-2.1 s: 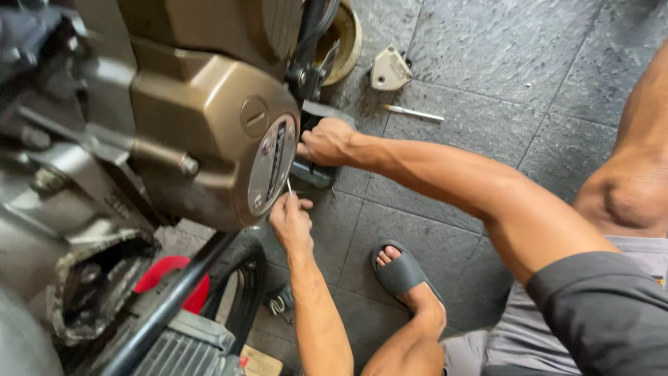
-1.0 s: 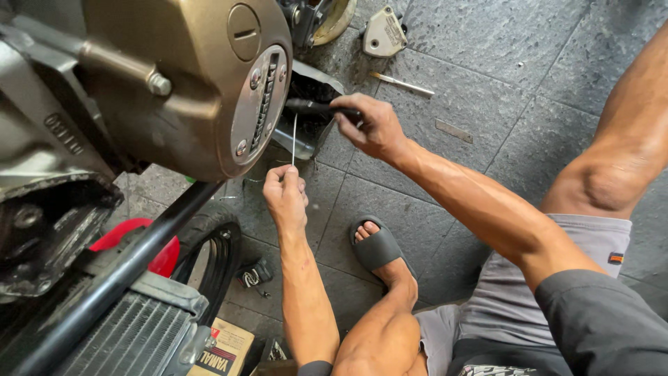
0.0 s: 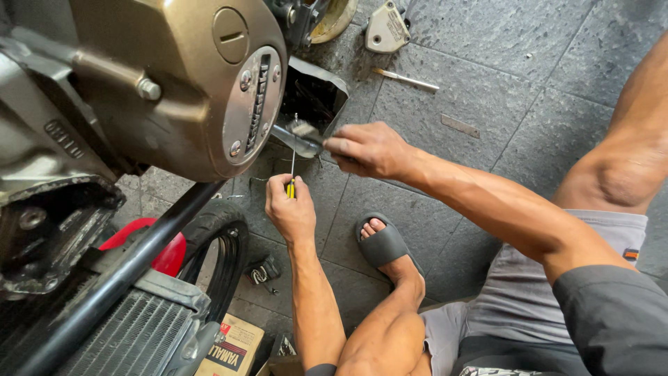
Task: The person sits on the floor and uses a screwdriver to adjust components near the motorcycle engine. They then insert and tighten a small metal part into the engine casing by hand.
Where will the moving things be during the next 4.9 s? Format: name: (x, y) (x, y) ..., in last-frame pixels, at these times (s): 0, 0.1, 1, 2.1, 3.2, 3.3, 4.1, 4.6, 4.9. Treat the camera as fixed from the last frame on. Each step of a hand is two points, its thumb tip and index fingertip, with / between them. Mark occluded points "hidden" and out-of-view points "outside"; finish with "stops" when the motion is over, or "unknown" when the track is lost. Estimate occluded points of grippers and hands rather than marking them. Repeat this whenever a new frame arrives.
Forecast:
yellow-handled screwdriver: (292, 169) (292, 167) (287, 166) (325, 224) (182, 264) (183, 252) (182, 246) (161, 260) (164, 255)
black cleaning brush: (318, 140) (322, 112) (318, 131) hidden hidden hidden hidden hidden hidden
left hand: (299, 178)/(290, 178) (298, 179)/(290, 180) (290, 179)/(285, 180) (334, 228)/(329, 207) outside outside outside outside outside
right hand: (337, 153)/(328, 138) (334, 136)/(326, 120) (329, 133)/(324, 118) (351, 244)/(340, 221) (220, 283)/(190, 257) (224, 264)/(195, 242) (218, 262)/(192, 242) (210, 271)/(187, 246) (215, 265)/(192, 242)

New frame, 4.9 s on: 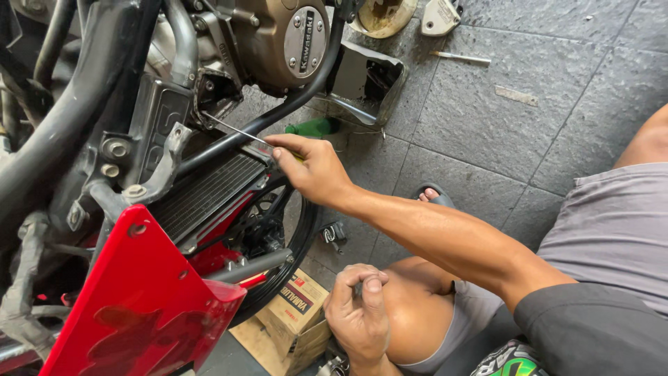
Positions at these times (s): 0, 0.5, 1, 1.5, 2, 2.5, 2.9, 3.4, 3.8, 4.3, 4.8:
yellow-handled screwdriver: (254, 138) (256, 139) (265, 137) (264, 129) (243, 135) (228, 120) (227, 120) (223, 118) (226, 111) (223, 108) (242, 136)
left hand: (374, 276)/(374, 275) (366, 281)/(367, 277) (341, 279)/(346, 275) (336, 299)/(333, 292) (253, 140)/(237, 123) (246, 131)/(237, 120) (242, 126)/(235, 117) (237, 123)/(231, 116) (238, 118)/(232, 108) (236, 114)/(232, 106) (229, 116)/(226, 106)
right hand: (278, 150)/(270, 139) (276, 148)/(268, 137) (277, 146)/(271, 135) (282, 148)/(273, 136) (271, 164)/(260, 142) (270, 162)/(260, 138) (268, 161)/(258, 140) (265, 162)/(255, 142) (269, 154)/(260, 135) (264, 150)/(252, 135) (259, 151)/(247, 138)

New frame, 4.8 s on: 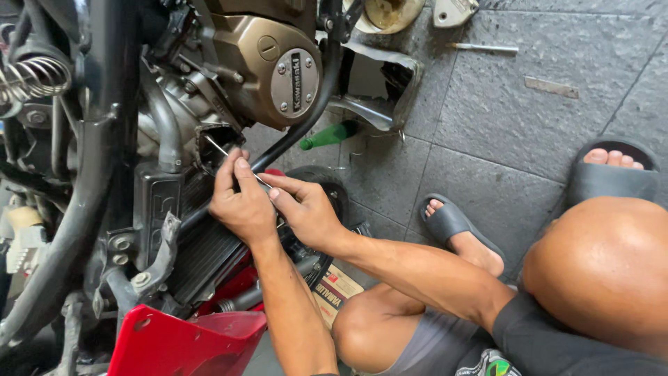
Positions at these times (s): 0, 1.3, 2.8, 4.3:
yellow-handled screwdriver: (254, 175) (270, 153) (259, 177) hidden
left hand: (239, 158)/(235, 147) (259, 137)/(258, 131) (253, 196)/(239, 182) (294, 267)/(289, 253)
right hand: (272, 189)/(259, 175) (291, 172)/(281, 153) (280, 199)/(271, 176) (278, 160)/(269, 147)

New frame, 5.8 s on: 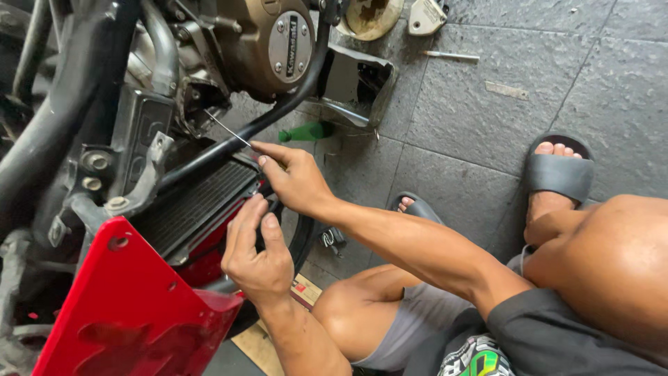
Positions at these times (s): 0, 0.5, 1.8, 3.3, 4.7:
yellow-handled screwdriver: (245, 142) (252, 130) hidden (246, 86) (264, 89)
left hand: (268, 212)/(261, 199) (258, 218)/(254, 208) (250, 260)/(246, 248) (249, 257)/(249, 244) (253, 258)/(252, 245)
right hand: (265, 162)/(256, 143) (272, 147)/(265, 129) (295, 129)/(271, 105) (277, 123)/(255, 102) (278, 114)/(268, 100)

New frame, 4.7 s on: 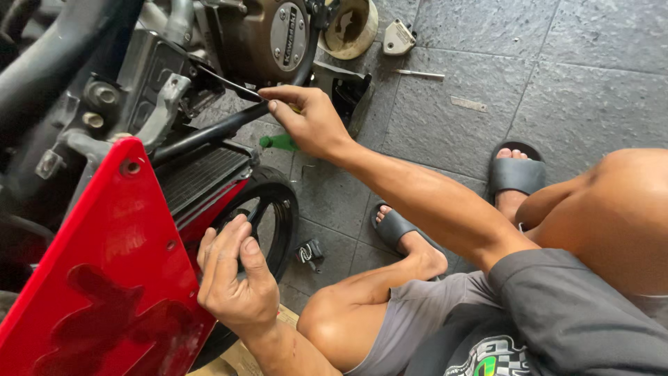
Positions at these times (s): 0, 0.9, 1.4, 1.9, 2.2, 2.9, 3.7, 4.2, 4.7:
yellow-handled screwdriver: (248, 92) (233, 132) (210, 126) (214, 131) (212, 126) (410, 160) stops
flat metal cutter blade: (469, 103) (469, 103) (469, 103) (469, 103) (469, 103) (469, 103) (359, 92) hidden hidden
left hand: (247, 235)/(245, 224) (230, 106)/(231, 121) (223, 119)/(227, 138) (226, 120)/(226, 138) (223, 121)/(223, 137) (358, 270)/(353, 278) (249, 245)/(251, 249) (254, 226)/(256, 228) (230, 234)/(233, 232)
right hand: (270, 103)/(259, 91) (254, 136)/(238, 129) (252, 154)/(239, 141) (250, 156)/(238, 142) (253, 154)/(239, 136) (436, 133)/(441, 117) (366, 104)/(367, 97) (210, 70)/(208, 51) (205, 75)/(202, 59)

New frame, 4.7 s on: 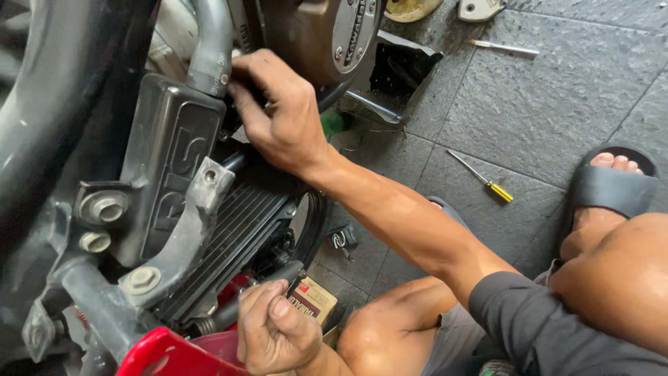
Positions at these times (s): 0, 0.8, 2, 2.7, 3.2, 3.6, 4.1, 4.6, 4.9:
flat metal cutter blade: hidden hidden hidden hidden (261, 105) (259, 86) (253, 88) (251, 98) (246, 105)
left hand: (273, 300)/(274, 285) (278, 286)/(263, 274) (241, 278)/(191, 300) (237, 282)/(187, 297) (238, 275)/(186, 292) (237, 271)/(189, 286) stops
right hand: (236, 78)/(232, 58) (226, 105)/(223, 88) (232, 139)/(229, 127) (238, 144)/(230, 133) (269, 119)/(263, 106) (272, 104)/(273, 88) (269, 102)/(268, 87) (263, 111)/(262, 96) (261, 117)/(259, 105)

